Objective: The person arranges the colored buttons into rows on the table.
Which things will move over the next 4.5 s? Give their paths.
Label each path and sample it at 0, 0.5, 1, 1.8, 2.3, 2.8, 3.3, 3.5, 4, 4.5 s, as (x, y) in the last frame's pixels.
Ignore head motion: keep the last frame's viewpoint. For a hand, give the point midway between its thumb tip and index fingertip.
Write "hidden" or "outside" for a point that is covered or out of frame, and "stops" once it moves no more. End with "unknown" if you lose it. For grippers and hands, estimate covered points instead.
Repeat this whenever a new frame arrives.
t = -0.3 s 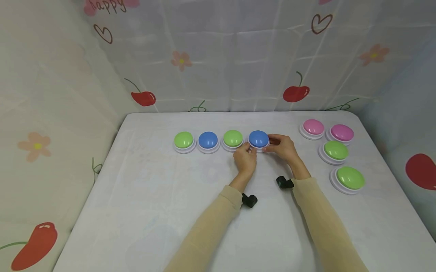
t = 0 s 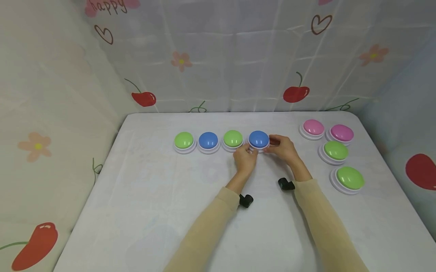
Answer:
left hand: (256, 147) (269, 149) (297, 156) (301, 165) stops
right hand: (269, 143) (282, 147) (338, 157) (360, 174) (355, 179) (355, 181) (355, 178) stops

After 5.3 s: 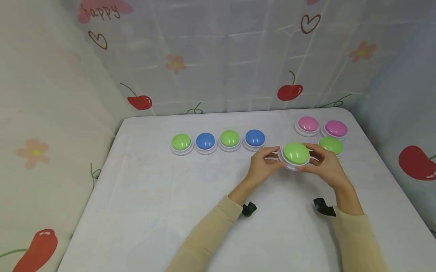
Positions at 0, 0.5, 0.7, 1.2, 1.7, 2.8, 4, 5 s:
green button with white base: (295, 155) (264, 151) (249, 150) (215, 160) (189, 162) (178, 166) stops
left hand: (285, 156) (255, 151) (242, 151) (209, 160) (184, 164) (172, 169) (173, 156) (272, 162)
right hand: (300, 155) (268, 151) (254, 151) (222, 159) (197, 164) (185, 167) (196, 160) (336, 141)

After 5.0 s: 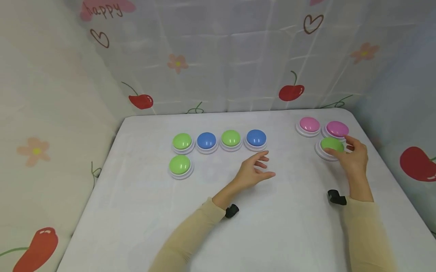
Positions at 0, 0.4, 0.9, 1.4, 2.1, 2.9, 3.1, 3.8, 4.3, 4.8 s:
green button with white base: (331, 147) (331, 148) (331, 148) (331, 148) (330, 146) (292, 147) (281, 149) (250, 153) (228, 157) (215, 160)
left hand: (273, 163) (278, 163) (277, 163) (277, 163) (277, 163) (273, 153) (269, 151) (244, 154) (222, 160) (209, 164)
right hand: (338, 142) (340, 147) (336, 149) (337, 149) (336, 147) (297, 147) (287, 150) (257, 153) (234, 157) (221, 161)

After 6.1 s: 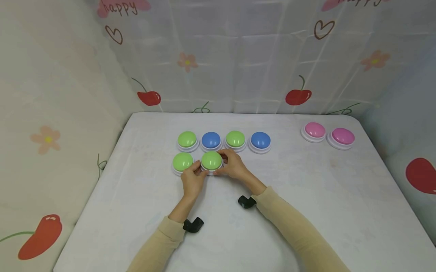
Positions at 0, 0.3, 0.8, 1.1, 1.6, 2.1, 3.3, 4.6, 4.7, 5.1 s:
light pink button with white base: (314, 131) (314, 131) (314, 131) (314, 131) (314, 131) (314, 131) (311, 132) (312, 131) (309, 130) (286, 138)
left hand: (206, 166) (207, 166) (206, 166) (209, 162) (245, 160) (266, 160) (266, 164) (263, 155) (263, 151) (268, 141)
right hand: (217, 163) (217, 163) (218, 163) (229, 163) (296, 136) (322, 133) (317, 134) (319, 131) (316, 131) (292, 137)

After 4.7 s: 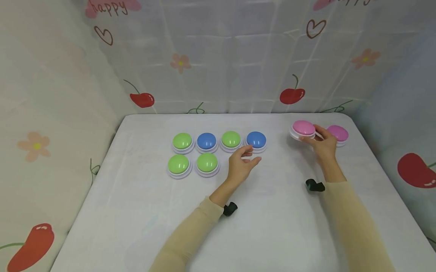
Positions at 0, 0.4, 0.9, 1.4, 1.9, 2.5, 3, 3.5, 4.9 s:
light pink button with white base: (303, 129) (281, 137) (262, 147) (245, 158) (237, 162) stops
left hand: (259, 151) (264, 141) (257, 148) (241, 160) (234, 165) (234, 169) (232, 171) (231, 171) (280, 174)
right hand: (310, 129) (287, 137) (269, 148) (252, 160) (244, 163) (243, 164) (242, 165) (241, 165) (344, 134)

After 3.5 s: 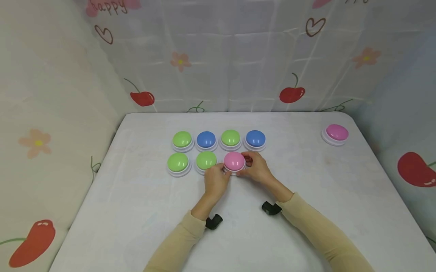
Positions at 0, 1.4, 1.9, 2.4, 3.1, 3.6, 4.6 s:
magenta button with white base: (336, 134) (337, 133) (337, 133) (337, 133) (334, 134) (313, 141) (278, 162)
left hand: (230, 170) (279, 172) (280, 174) (279, 175) (276, 171) (275, 162) (272, 161)
right hand: (241, 164) (344, 133) (343, 133) (343, 134) (339, 134) (319, 139) (282, 160)

